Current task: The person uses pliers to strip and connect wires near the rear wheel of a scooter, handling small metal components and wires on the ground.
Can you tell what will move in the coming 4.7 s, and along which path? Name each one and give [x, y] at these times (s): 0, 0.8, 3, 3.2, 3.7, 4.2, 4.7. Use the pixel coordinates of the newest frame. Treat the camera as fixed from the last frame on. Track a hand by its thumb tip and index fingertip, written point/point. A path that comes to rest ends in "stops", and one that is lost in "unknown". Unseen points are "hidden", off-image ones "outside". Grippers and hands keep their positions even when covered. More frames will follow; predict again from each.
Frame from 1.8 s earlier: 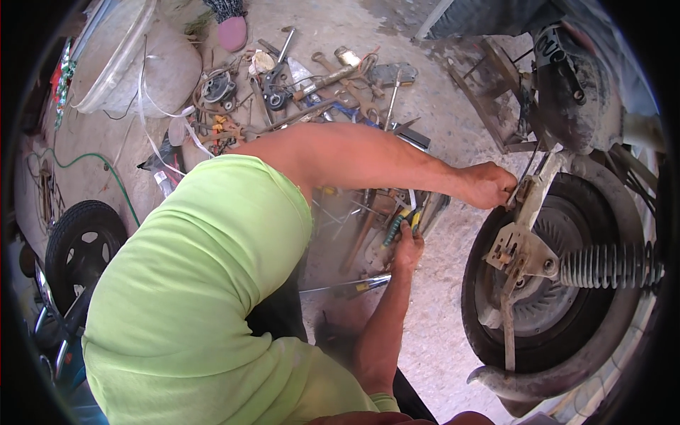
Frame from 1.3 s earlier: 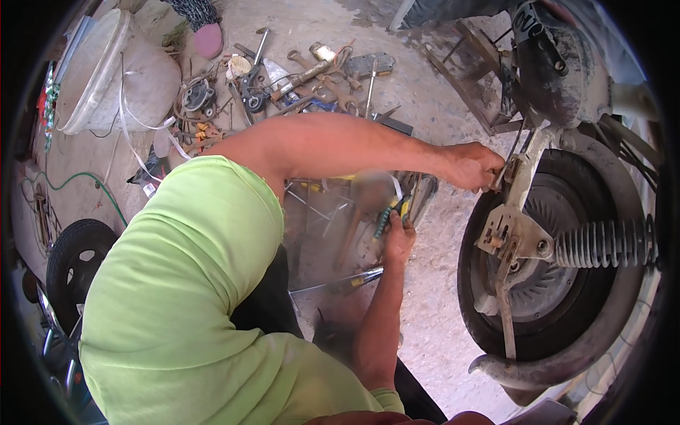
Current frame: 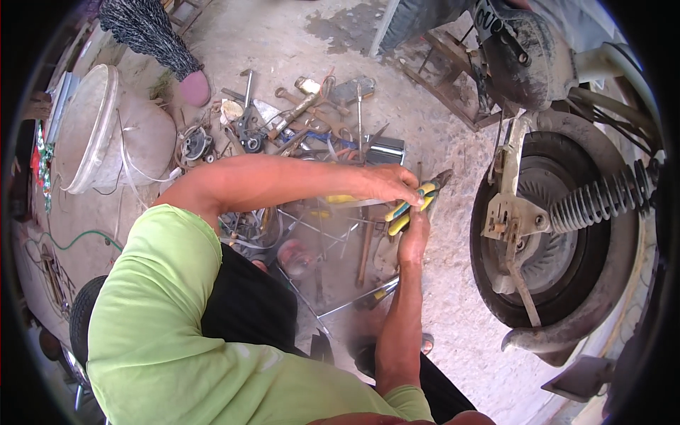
pliers with yellow and green handles: [419, 199] [414, 170] [456, 189] [447, 181] [451, 194] [446, 178] [448, 174]
left hand: [420, 203]/[412, 201] [400, 193]/[421, 176] [449, 213]/[435, 200] [434, 197]/[431, 187] [462, 216]/[440, 207] [438, 197]/[432, 187] [436, 186]/[434, 178]
right hand: [422, 205]/[406, 205] [485, 185]/[480, 175] [489, 188]/[486, 183] [488, 183]/[484, 179] stops

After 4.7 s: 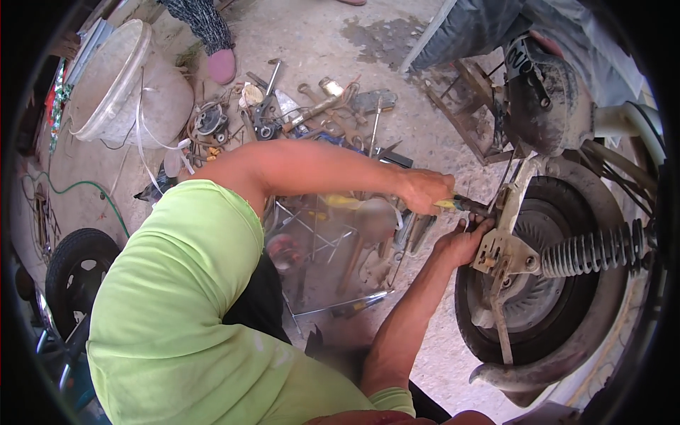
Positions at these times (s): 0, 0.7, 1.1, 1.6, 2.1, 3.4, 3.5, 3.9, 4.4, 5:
pliers with yellow and green handles: [452, 203] [452, 203] [452, 218] [453, 198] [451, 203] [448, 205] [443, 202] [378, 192] stops
left hand: [437, 213]/[437, 205] [437, 213]/[437, 203] [455, 237]/[439, 223] [439, 206]/[436, 197] [437, 215]/[434, 203] [443, 224]/[429, 206] [429, 217]/[418, 202] [471, 211]/[473, 206] [490, 213]/[486, 217] [482, 212]/[481, 208]

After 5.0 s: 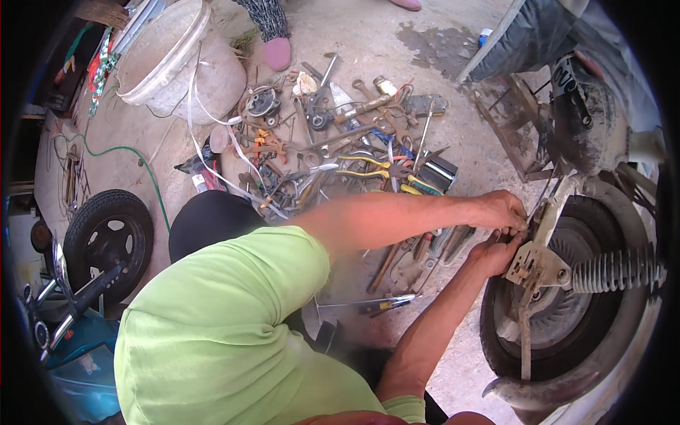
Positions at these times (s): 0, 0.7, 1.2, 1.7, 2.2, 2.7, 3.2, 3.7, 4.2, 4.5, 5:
pliers with yellow and green handles: [416, 185] [449, 202] [473, 196] [500, 187] [513, 187] [525, 182] [521, 179] [524, 180] [532, 181] [534, 179] [518, 180]
left hand: [521, 227]/[520, 223] [437, 206]/[434, 196] [463, 216]/[468, 220] [471, 176]/[492, 181] [486, 170]/[502, 178] [496, 167]/[513, 176] [496, 187]/[490, 174] [491, 169]/[505, 176] [507, 161]/[521, 171] [511, 162]/[515, 163] [488, 183]/[488, 169]

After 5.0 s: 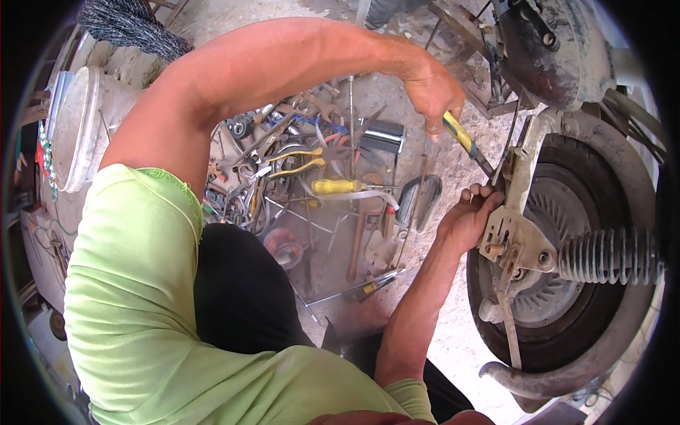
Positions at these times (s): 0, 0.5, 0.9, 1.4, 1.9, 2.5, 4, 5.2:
pliers with yellow and green handles: [461, 135] [449, 162] [445, 187] [443, 169] [446, 188] [447, 163] [448, 161] [445, 172]
left hand: [432, 139]/[429, 120] [425, 175]/[421, 163] [436, 213]/[420, 201] [428, 188]/[429, 174] [438, 212]/[419, 196] [435, 179]/[434, 167] [432, 176]/[433, 163] [427, 190]/[431, 177]
right hand: [497, 194]/[492, 192] [495, 188]/[492, 182] [496, 188]/[493, 181] [495, 181]/[492, 173] [496, 188]/[492, 180] stops

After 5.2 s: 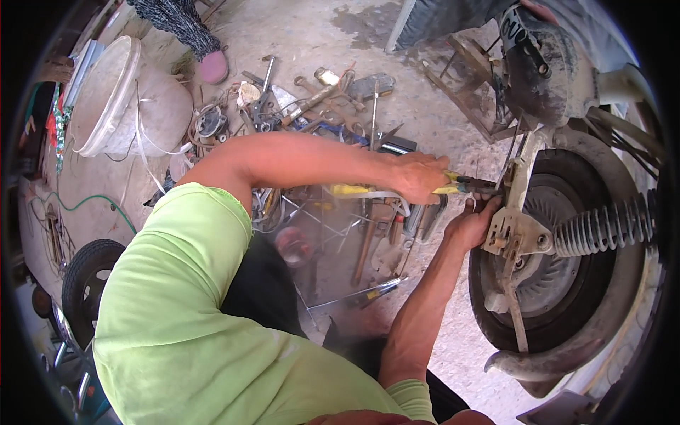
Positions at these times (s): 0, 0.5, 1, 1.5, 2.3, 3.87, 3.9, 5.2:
pliers with yellow and green handles: [453, 184] [458, 200] [459, 170] [454, 185] [452, 185] [457, 192] [455, 190] [455, 175]
left hand: [437, 199]/[440, 188] [449, 216]/[431, 206] [440, 179]/[443, 170] [440, 200]/[438, 187] [440, 204]/[436, 190] [446, 207]/[430, 198] [444, 204]/[432, 195] [442, 192]/[438, 180]

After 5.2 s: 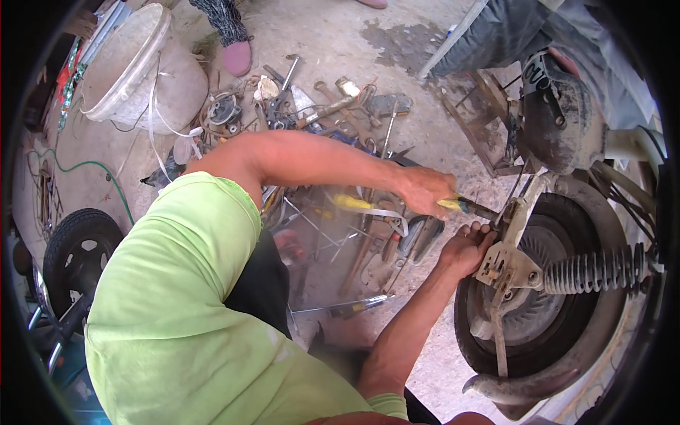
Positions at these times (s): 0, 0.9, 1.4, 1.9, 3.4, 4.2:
pliers with yellow and green handles: [457, 203] [460, 212] [454, 210] [455, 222] [454, 227] [452, 221]
left hand: [443, 218]/[439, 205] [452, 228]/[442, 216] [447, 221]/[446, 209] [459, 244]/[445, 230] stops

